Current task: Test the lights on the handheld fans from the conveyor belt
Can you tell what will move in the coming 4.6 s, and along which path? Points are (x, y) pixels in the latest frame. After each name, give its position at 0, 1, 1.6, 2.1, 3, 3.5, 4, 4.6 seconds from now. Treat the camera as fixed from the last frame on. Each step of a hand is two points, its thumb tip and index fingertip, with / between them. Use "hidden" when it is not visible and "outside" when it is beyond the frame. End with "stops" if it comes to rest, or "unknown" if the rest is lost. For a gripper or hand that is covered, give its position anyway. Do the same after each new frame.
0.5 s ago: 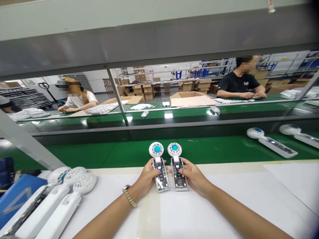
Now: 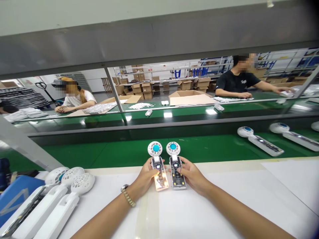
white handheld fan with clear handle: (158, 167) (159, 167) (160, 167) (159, 166) (159, 167) (160, 167) (157, 181) (83, 224)
white handheld fan with clear handle: (176, 166) (176, 166) (176, 166) (175, 167) (176, 168) (176, 168) (175, 191) outside
left hand: (162, 170)/(160, 160) (163, 171)/(162, 160) (162, 172)/(162, 160) (164, 175)/(162, 159) (163, 175)/(162, 160) (163, 176)/(163, 160) (164, 185)/(161, 163) (104, 184)/(100, 173)
right hand: (176, 168)/(175, 157) (176, 169)/(173, 158) (176, 170)/(173, 158) (177, 173)/(173, 158) (176, 174)/(174, 158) (176, 175)/(173, 158) (176, 186)/(174, 168) (116, 188)/(112, 192)

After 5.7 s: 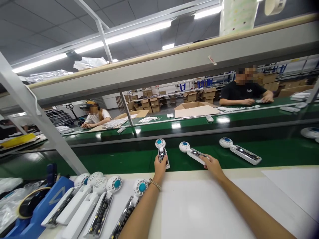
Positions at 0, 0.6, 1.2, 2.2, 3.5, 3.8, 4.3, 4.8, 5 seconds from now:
white handheld fan with clear handle: (162, 153) (156, 166) (158, 177) (172, 181) (162, 178) stops
white handheld fan with clear handle: (194, 154) (181, 165) (174, 175) hidden (171, 175) stops
left hand: (166, 155)/(163, 155) (162, 171)/(161, 165) (168, 180)/(165, 172) (179, 186)/(177, 173) (169, 183)/(168, 172) (169, 183)/(169, 172) (168, 184)/(168, 172) (169, 186)/(168, 172) (169, 187)/(168, 172)
right hand: (200, 156)/(200, 156) (183, 174)/(184, 165) (180, 174)/(181, 169) unknown

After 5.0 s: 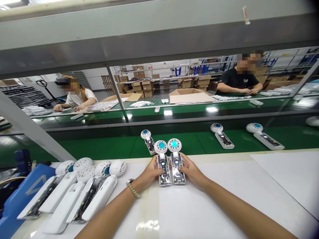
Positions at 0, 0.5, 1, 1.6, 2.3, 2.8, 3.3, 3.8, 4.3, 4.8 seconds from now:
white handheld fan with clear handle: (163, 163) (163, 164) (163, 164) (163, 163) (125, 183) stops
white handheld fan with clear handle: (176, 162) (177, 162) (177, 162) (177, 162) (135, 189) (137, 186) stops
white handheld fan with clear handle: (149, 142) (149, 142) (149, 142) (149, 142) (149, 142) (112, 141) (165, 173) (170, 186) stops
white handheld fan with clear handle: (222, 136) (222, 136) (222, 136) (222, 136) (222, 136) (174, 136) (185, 157) (185, 176) stops
left hand: (167, 172)/(165, 157) (166, 172)/(165, 157) (166, 171)/(165, 158) (166, 171)/(166, 156) (122, 148)/(119, 144) (123, 141)/(118, 144) (169, 166)/(166, 162) (174, 187)/(169, 172) (174, 192)/(172, 175) (178, 191)/(174, 174)
right hand: (177, 167)/(175, 154) (177, 168)/(176, 154) (177, 169)/(175, 154) (178, 168)/(176, 153) (143, 175)/(143, 187) (171, 142)/(179, 135) (182, 156)/(180, 155) (186, 179)/(181, 164) (187, 182)/(181, 166) (188, 183)/(182, 167)

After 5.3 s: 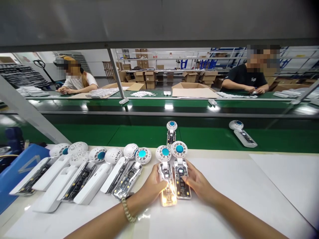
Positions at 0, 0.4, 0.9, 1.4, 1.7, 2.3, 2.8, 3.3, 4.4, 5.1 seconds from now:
white handheld fan with clear handle: (166, 176) (166, 176) (166, 177) (166, 176) (167, 176) (162, 186) (154, 185) (155, 179) stops
white handheld fan with clear handle: (181, 171) (182, 170) (182, 171) (182, 170) (182, 170) (186, 174) (179, 185) (184, 195) stops
white handheld fan with clear handle: (171, 133) (171, 133) (171, 133) (171, 133) (171, 133) (171, 133) (171, 133) (114, 133) (147, 188) (139, 179)
white handheld fan with clear handle: (243, 134) (243, 134) (243, 134) (243, 134) (243, 134) (243, 134) (243, 134) (185, 133) (208, 183) (201, 178)
left hand: (172, 182)/(169, 165) (172, 183)/(169, 165) (173, 186)/(169, 165) (173, 186)/(169, 165) (174, 186)/(170, 165) (166, 170)/(168, 166) (155, 159)/(150, 150) (120, 130)/(116, 131) (151, 189)/(154, 174) (142, 183)/(145, 168)
right hand: (183, 175)/(178, 158) (183, 175)/(178, 157) (184, 180)/(178, 158) (185, 179)/(178, 158) (184, 179)/(178, 157) (191, 166)/(181, 162) (183, 170)/(171, 168) (186, 133)/(192, 132) (203, 170)/(200, 176) (202, 182)/(195, 165)

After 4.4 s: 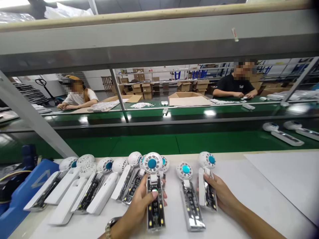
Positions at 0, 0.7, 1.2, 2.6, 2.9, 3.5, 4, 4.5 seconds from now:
white handheld fan with clear handle: (155, 191) (147, 183) (148, 183) (148, 184) stops
white handheld fan with clear handle: (208, 181) (201, 177) stops
left hand: (159, 191)/(159, 178) (150, 187)/(151, 174) (150, 187)/(152, 174) (152, 188)/(153, 175) (152, 189)/(154, 175) (152, 193)/(153, 174) stops
right hand: (203, 171)/(201, 177) (204, 182)/(196, 168) (204, 184)/(197, 168) (204, 183)/(197, 169) (203, 182)/(198, 167) (204, 184)/(196, 168) stops

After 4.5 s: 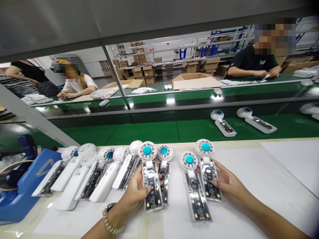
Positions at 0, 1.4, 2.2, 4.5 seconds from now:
white handheld fan with clear handle: (151, 177) (180, 186) (178, 182) (178, 182)
white handheld fan with clear handle: (209, 171) (223, 183) (215, 177) (215, 177)
white handheld fan with clear handle: (223, 123) (223, 123) (223, 123) (142, 182)
left hand: (153, 187)/(154, 163) (180, 156)/(178, 151) (187, 140)/(179, 137) (147, 185)/(145, 167)
right hand: (213, 177)/(205, 156) (227, 158)/(210, 160) (230, 133)/(229, 130) unknown

